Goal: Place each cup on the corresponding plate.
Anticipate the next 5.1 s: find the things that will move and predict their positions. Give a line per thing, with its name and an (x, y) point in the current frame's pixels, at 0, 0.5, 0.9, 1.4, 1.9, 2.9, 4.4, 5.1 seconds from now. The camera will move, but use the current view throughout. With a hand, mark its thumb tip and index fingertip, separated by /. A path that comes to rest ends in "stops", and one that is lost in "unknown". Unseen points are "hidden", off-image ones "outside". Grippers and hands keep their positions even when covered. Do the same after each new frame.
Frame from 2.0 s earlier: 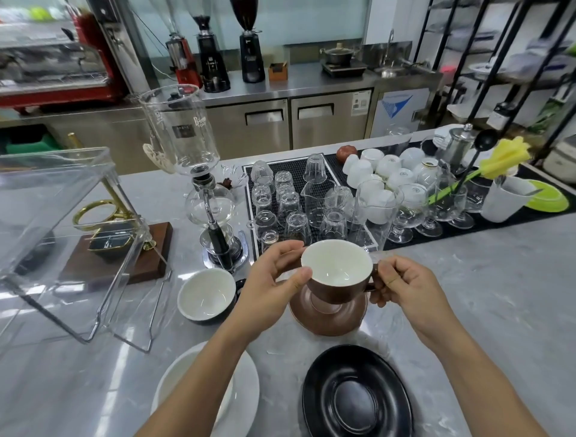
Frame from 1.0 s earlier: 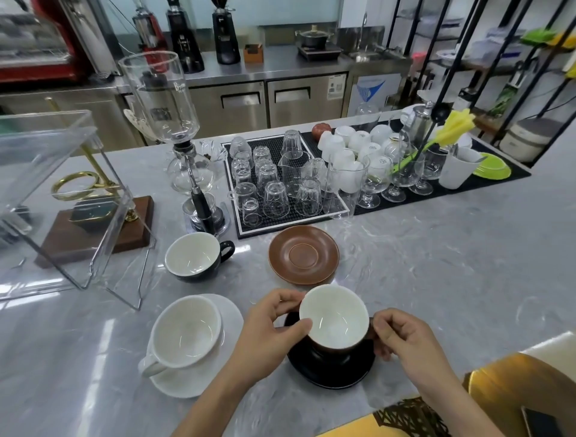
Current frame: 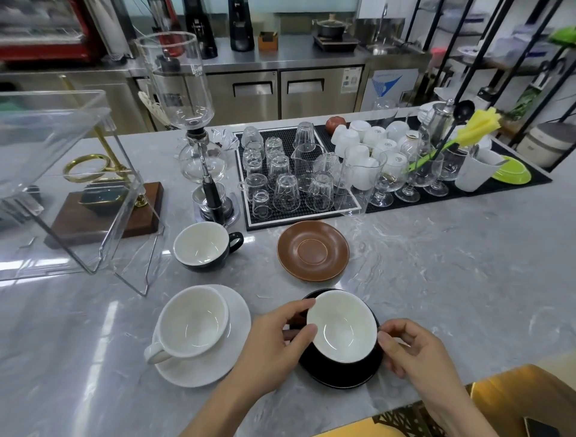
brown cup: (342, 327) (343, 327) (343, 327) (343, 327) (342, 327) (340, 320) (316, 237) (316, 235)
left hand: (311, 325)/(316, 301) (296, 308)/(297, 294) (260, 294)/(261, 282) (261, 289)/(260, 276) (302, 309)/(313, 305) (310, 318)/(318, 298) (288, 237)/(295, 239) (242, 209)/(246, 217)
right hand: (379, 337)/(379, 337) (372, 318)/(374, 312) (345, 279)/(347, 280) (340, 270)/(339, 267) (386, 318)/(376, 327) (383, 322)/(378, 335) (348, 228)/(344, 238) (305, 202)/(309, 205)

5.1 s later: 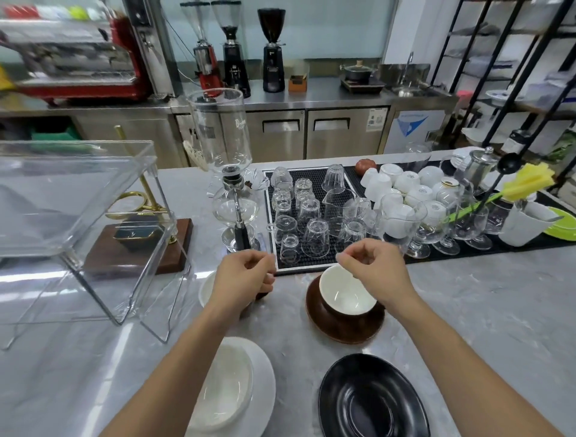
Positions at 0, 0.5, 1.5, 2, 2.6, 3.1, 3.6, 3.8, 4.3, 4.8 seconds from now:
black cup: (208, 290) (208, 290) (227, 292) (227, 281) (302, 316) (375, 393) (381, 412) stops
black saucer: (373, 405) (373, 405) (373, 405) (373, 405) (373, 405) (373, 405) (373, 405) (373, 405) (373, 405) (366, 424)
left hand: (270, 258)/(274, 267) (199, 281)/(205, 282) (201, 292)/(206, 294) (198, 281)/(204, 280) (265, 300)/(273, 301) (333, 364)/(346, 360) (342, 385)/(351, 379) (342, 387)/(349, 379) (343, 385)/(339, 376) (348, 388)/(327, 360)
right hand: (337, 256)/(341, 259) (266, 259)/(265, 268) (261, 276)/(259, 290) (265, 262)/(258, 273) (348, 296)/(336, 305) (425, 379)/(412, 394) (427, 408)/(417, 420) (427, 410)/(417, 419) (424, 410)/(423, 403) (426, 409)/(418, 404)

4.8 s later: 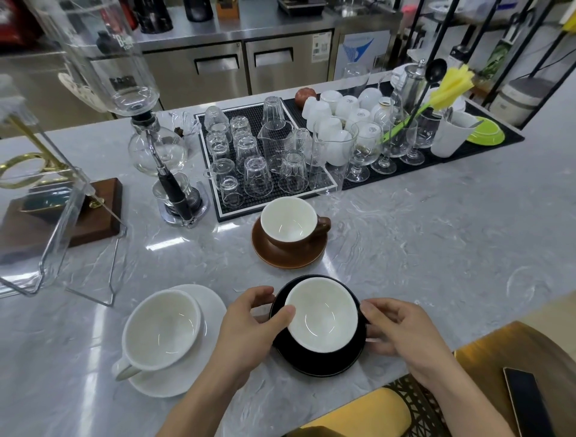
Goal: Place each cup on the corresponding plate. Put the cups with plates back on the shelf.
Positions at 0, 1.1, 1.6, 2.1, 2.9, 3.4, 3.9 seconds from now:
black cup: (321, 315) (237, 269) hidden hidden outside outside outside
black saucer: (318, 331) (266, 259) outside outside outside outside outside
left hand: (294, 304)/(275, 285) (179, 312)/(171, 252) unknown
right hand: (362, 306)/(357, 304) (290, 235)/(286, 226) unknown

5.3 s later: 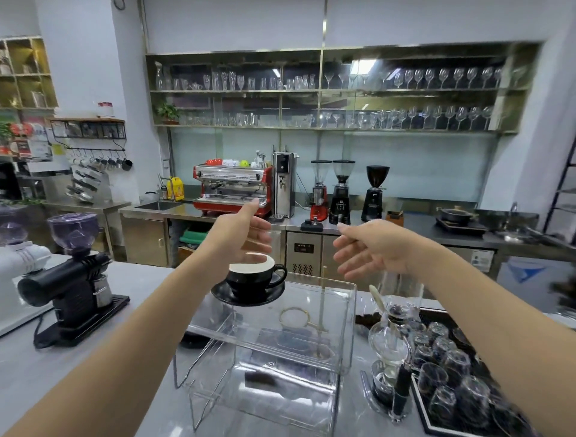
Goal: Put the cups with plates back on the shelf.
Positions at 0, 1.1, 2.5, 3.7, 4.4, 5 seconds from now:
brown cup: outside outside outside outside (490, 363) (388, 280)
brown saucer: outside outside outside outside (487, 394) (385, 308)
left hand: (258, 200)/(272, 231) (508, 361)/(516, 383) outside outside (465, 354)/(443, 363) (365, 275)/(346, 286)
right hand: (338, 228)/(338, 250) outside outside outside (518, 355)/(516, 378) (411, 272)/(411, 292)

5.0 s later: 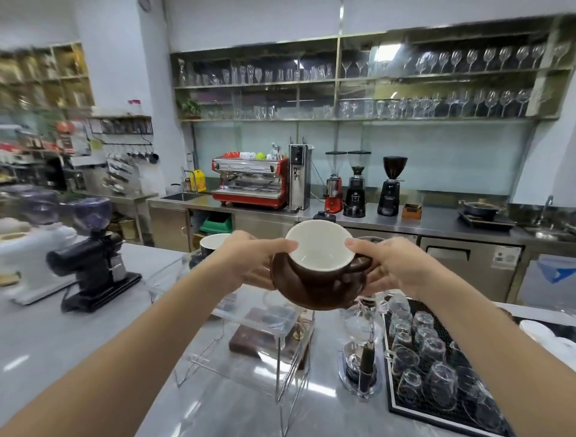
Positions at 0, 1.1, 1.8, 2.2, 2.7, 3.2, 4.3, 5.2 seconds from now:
brown cup: (320, 253) (264, 271) stops
brown saucer: (320, 279) (263, 295) stops
left hand: (298, 247)/(286, 259) (243, 267)/(229, 272) (242, 264)/(226, 274) (239, 256)/(220, 269) (215, 266)/(212, 280) (239, 361)/(240, 374) outside outside
right hand: (343, 247)/(350, 267) (283, 260)/(300, 271) (280, 256)/(301, 272) (281, 243)/(299, 257) (303, 254)/(306, 262) (331, 336)/(331, 342) outside outside

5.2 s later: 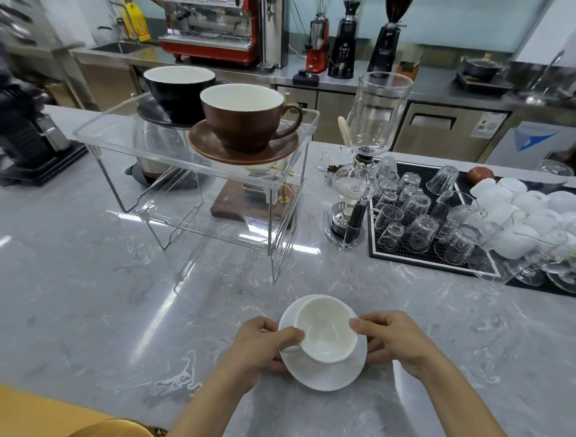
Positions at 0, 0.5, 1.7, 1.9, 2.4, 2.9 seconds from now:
white cup: (326, 331) (250, 338) outside (52, 190) (140, 158) (149, 153)
white saucer: (322, 343) (279, 339) (132, 239) (152, 221) (193, 195) (200, 191)
left hand: (300, 338)/(282, 335) (256, 345)/(243, 336) (115, 219)/(116, 215) (136, 196)/(142, 203) (181, 164)/(175, 171) (186, 153)/(189, 174)
right hand: (349, 325)/(350, 327) (309, 326)/(313, 319) (176, 221)/(201, 206) (195, 195)/(216, 183) (227, 164)/(243, 170) (237, 165)/(243, 177)

